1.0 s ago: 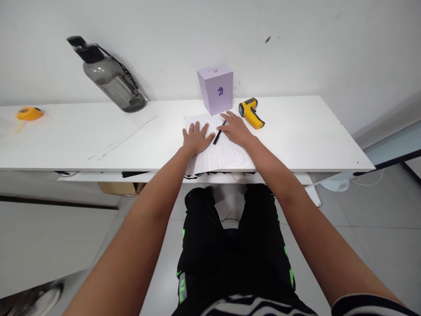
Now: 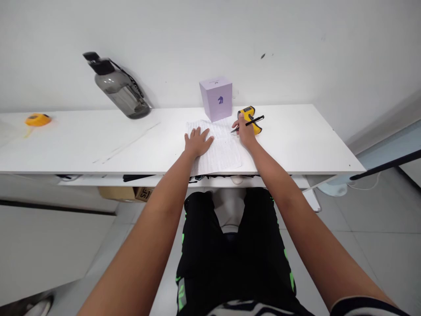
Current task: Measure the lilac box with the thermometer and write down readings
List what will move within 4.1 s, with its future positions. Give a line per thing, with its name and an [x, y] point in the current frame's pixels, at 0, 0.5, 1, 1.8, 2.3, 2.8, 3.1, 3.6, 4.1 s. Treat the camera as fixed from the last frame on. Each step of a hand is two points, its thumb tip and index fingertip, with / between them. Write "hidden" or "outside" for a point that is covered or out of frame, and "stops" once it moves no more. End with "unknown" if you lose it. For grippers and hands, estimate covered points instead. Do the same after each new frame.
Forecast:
right hand: [237, 115]/[234, 128] [234, 125]/[239, 133] stops

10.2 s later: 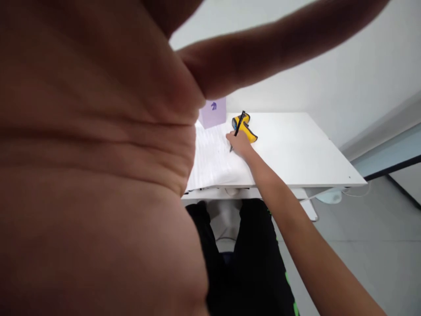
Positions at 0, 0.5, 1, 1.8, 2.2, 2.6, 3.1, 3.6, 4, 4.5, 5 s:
yellow and black infrared thermometer: [245, 127] [245, 127] [245, 127] [245, 127] [245, 127] [239, 127] [237, 114] [222, 122] stops
black pen: [238, 130] [238, 129] [237, 133] [234, 139] [225, 146] stops

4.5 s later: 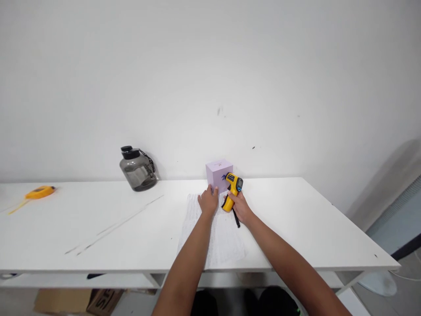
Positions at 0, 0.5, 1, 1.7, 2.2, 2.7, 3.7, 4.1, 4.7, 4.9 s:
yellow and black infrared thermometer: [232, 189] [230, 190] [230, 190] [229, 191] [230, 190] [229, 190] [220, 192] stops
right hand: [228, 191]/[230, 187] [227, 191]/[227, 189] [227, 189]/[225, 188] [226, 190]/[224, 189] [226, 190]/[225, 189] [226, 190]/[225, 189] [215, 202]/[217, 190] [215, 205]/[216, 192] stops

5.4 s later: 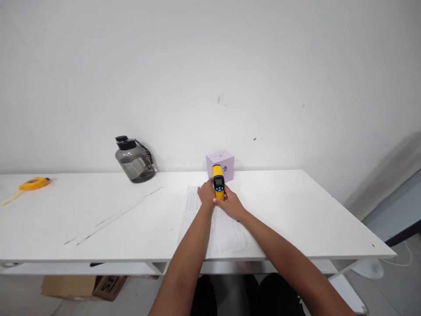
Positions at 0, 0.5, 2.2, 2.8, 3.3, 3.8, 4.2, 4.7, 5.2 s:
yellow and black infrared thermometer: [218, 183] [226, 175] [208, 185] [207, 189] [216, 192] [218, 195] [218, 196] [227, 200] [229, 200]
black pen: hidden hidden [239, 202] [243, 181] [240, 182] [239, 187] [253, 182] [253, 201] [251, 198]
left hand: [215, 186]/[215, 183] [211, 175]/[208, 174] [194, 169]/[208, 174] [203, 171]/[210, 175] [212, 172]/[221, 179] [216, 174]/[224, 185] [214, 172]/[222, 182] [229, 178]/[228, 189] [236, 191]/[229, 187]
right hand: [215, 199]/[217, 183] [221, 189]/[228, 175] [229, 196]/[230, 191] [236, 180]/[237, 182] [229, 184]/[231, 189] [218, 193]/[228, 197] [243, 178]/[247, 173] [237, 202]/[238, 207] [236, 201]/[239, 211]

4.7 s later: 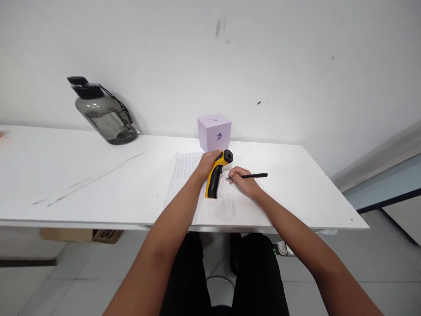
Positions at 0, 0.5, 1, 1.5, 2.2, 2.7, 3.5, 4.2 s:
left hand: [222, 148]/[220, 160] [228, 163]/[220, 158] stops

